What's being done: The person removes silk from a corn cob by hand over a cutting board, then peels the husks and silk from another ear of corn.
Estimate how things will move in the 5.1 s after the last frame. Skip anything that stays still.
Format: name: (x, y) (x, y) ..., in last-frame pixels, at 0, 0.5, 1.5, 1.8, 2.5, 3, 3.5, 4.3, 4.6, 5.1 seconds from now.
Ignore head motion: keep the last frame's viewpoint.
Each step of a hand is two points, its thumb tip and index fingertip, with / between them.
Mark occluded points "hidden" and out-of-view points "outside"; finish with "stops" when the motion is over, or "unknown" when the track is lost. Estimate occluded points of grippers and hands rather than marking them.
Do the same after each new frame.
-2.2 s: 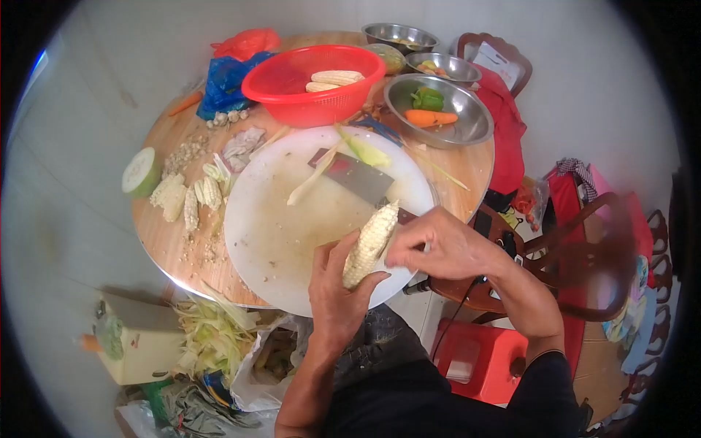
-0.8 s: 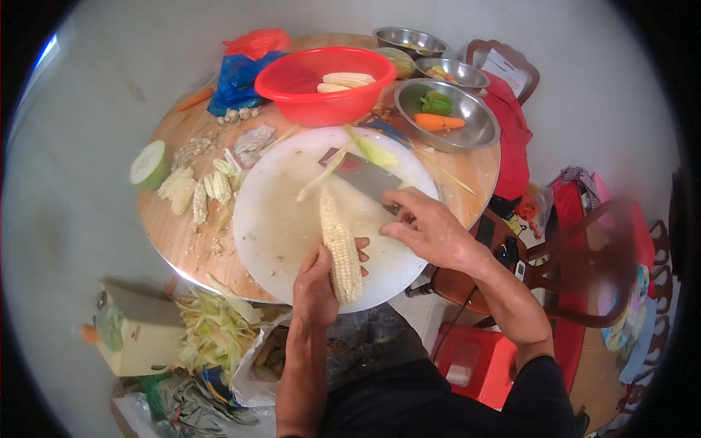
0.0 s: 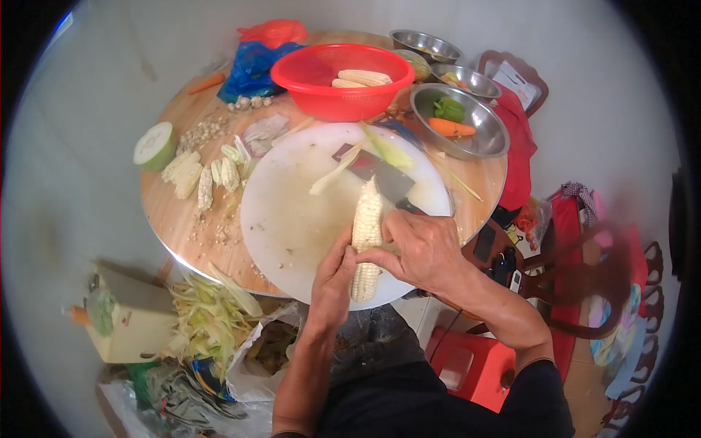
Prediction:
husked pale yellow corn cob: (367, 240) (366, 242) (381, 256) (379, 254) (386, 260) (380, 256) (380, 246) (398, 247) (415, 239) (398, 237)
left hand: (353, 248)/(356, 223) (349, 247)/(358, 225) (370, 259)/(384, 242) (364, 256)/(384, 239) (370, 254)/(392, 248) (363, 249)/(383, 237) (356, 233)/(380, 232) (384, 240)/(380, 247) (363, 250)/(357, 254) (372, 242)/(360, 214)
right hand: (370, 246)/(397, 239) (409, 195)/(421, 204) (401, 194)/(410, 203) (403, 190)/(404, 201) (411, 203)/(424, 205) (397, 244)/(404, 241) (389, 229)/(385, 213) (404, 221)/(388, 217) (431, 209)/(403, 211) (407, 211)/(390, 209)

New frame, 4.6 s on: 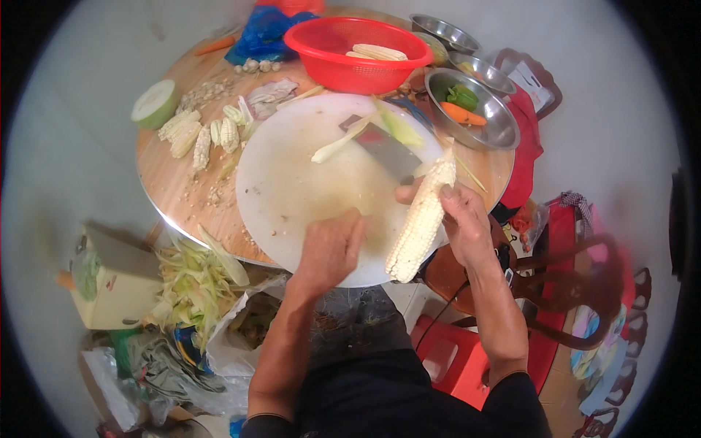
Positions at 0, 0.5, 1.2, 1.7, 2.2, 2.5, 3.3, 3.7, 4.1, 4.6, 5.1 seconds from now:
husked pale yellow corn cob: (423, 217) (405, 213) (373, 198) (370, 203) (372, 213) (359, 209) (348, 204) (358, 206) (357, 205) (342, 208) (351, 210)
left hand: (365, 223)/(357, 227) (376, 216)/(365, 185) (352, 209)/(375, 197) (346, 205)/(379, 199) (345, 212)/(384, 210) (337, 205)/(367, 200) (354, 224)/(330, 188) (373, 236)/(335, 190) (374, 236)/(333, 191) (329, 209)/(334, 188) (325, 206)/(350, 191)
right hand: (443, 186)/(412, 187) (418, 186)/(398, 183) (413, 201)/(424, 213) (417, 185)/(424, 183) (420, 186)/(423, 196) (393, 248)/(397, 231) (389, 267)/(394, 263) (395, 268)/(399, 263) (393, 269)/(400, 265) (400, 273)/(408, 271) (409, 245)/(411, 235)

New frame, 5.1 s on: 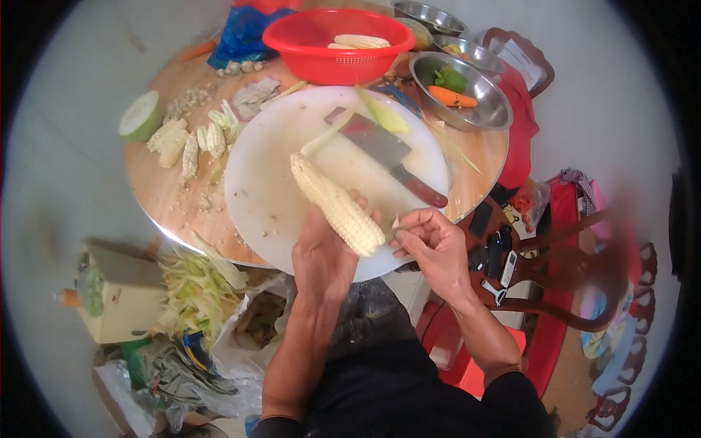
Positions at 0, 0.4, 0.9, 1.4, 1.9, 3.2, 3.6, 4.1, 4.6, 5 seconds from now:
husked pale yellow corn cob: (336, 205) (344, 177) (362, 161) (369, 163) (385, 168) (397, 167) (398, 181) (403, 197) (397, 194) (401, 200)
left hand: (309, 203)/(334, 185) (315, 175)/(347, 160) (336, 158)/(360, 149) (343, 153)/(366, 145) (384, 173)/(370, 145) (409, 198)/(387, 146) (386, 164)/(401, 153) (391, 170)/(409, 167) (383, 157)/(412, 169) (386, 162)/(419, 177)
right hand: (401, 235)/(402, 225) (370, 231)/(398, 216) (382, 174)/(385, 174) (392, 159)/(393, 166) (396, 155)/(412, 158) (435, 138)/(444, 152) (443, 134)/(431, 129) (428, 130)/(433, 134) (441, 121)/(434, 135) (437, 128)/(435, 139)

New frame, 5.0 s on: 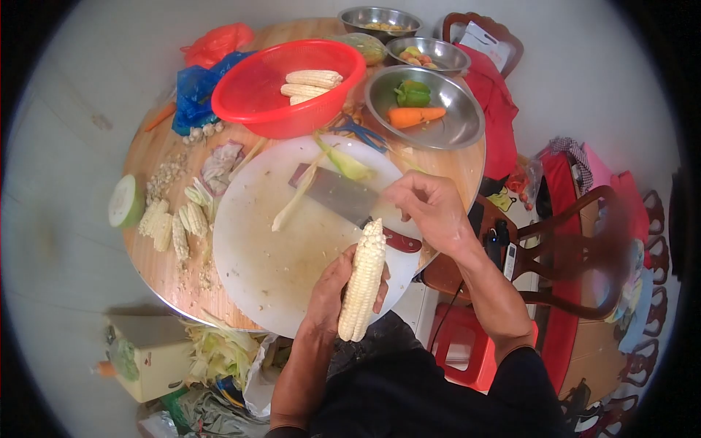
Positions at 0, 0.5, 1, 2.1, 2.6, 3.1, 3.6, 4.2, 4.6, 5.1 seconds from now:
husked pale yellow corn cob: (363, 280) (349, 276) (336, 243) (347, 228) (354, 230) (368, 219) (364, 230) (364, 237) (374, 228) (364, 233)
left hand: (339, 254)/(380, 246) (329, 245)/(365, 237) (303, 241)/(326, 221) (298, 241)/(308, 259) (320, 245)/(324, 261) (362, 290)/(362, 290) (352, 272)/(346, 282) (317, 227)/(326, 247) (353, 282)/(344, 290) (363, 277)/(362, 280)
right hand: (389, 195)/(391, 204) (402, 208)/(402, 216) (355, 290)/(355, 248) (385, 228)/(354, 250) (397, 234)/(359, 258) (415, 222)/(372, 260) (409, 233)/(368, 267) (409, 240)/(370, 272) (418, 233)/(377, 265) (404, 253)/(374, 262)

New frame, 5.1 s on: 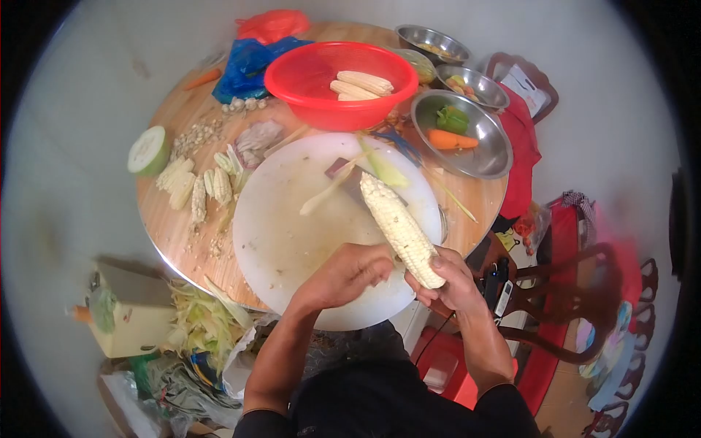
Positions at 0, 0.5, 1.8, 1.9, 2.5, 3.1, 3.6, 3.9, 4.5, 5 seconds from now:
husked pale yellow corn cob: (401, 231) (371, 233) (370, 214) (385, 179) (349, 95) hidden hidden hidden hidden hidden
left hand: (393, 271)/(388, 275) (356, 231)/(365, 207) (344, 232)/(341, 203) (337, 233)/(333, 202) (302, 323)/(315, 316) (262, 370)/(262, 363) (301, 347)/(300, 343) (296, 336)/(295, 334) (302, 325)/(299, 323) (300, 323)/(297, 321)
right hand: (435, 256)/(402, 261) (393, 264)/(409, 227) (385, 249)/(393, 211) (395, 216)/(406, 185) (338, 94)/(345, 81) (355, 115)/(359, 105) (389, 268)/(384, 257) (385, 266)/(384, 256) (384, 261)/(381, 259) (383, 267)/(377, 261)

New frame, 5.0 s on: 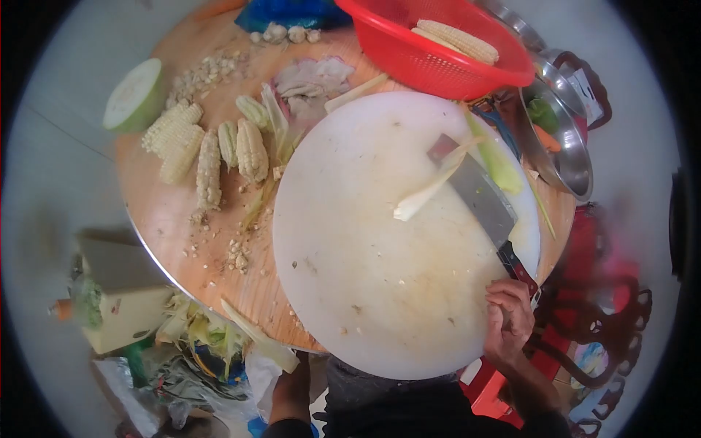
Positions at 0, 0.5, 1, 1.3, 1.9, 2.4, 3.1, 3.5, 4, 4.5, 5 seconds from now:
ear of corn in green husk: hidden hidden outside (444, 357) (526, 309) (514, 281) (455, 306) (483, 276) (549, 313) (491, 274) (508, 265)
left hand: (320, 312)/(316, 308) (289, 360)/(290, 356) outside outside/(384, 323) (538, 313)/(531, 254) (530, 294)/(524, 238) (439, 234)/(443, 229) (487, 212)/(485, 216) (571, 308)/(585, 259) (525, 283)/(518, 221) (514, 267)/(508, 235)
right hand: (494, 304)/(492, 298) (500, 314)/(505, 311) outside (449, 407)/(465, 343) (566, 299)/(559, 277) (551, 255)/(541, 255) (505, 352)/(493, 355) (508, 350)/(497, 350) (552, 324)/(560, 304) (543, 261)/(535, 263) (563, 283)/(551, 270)

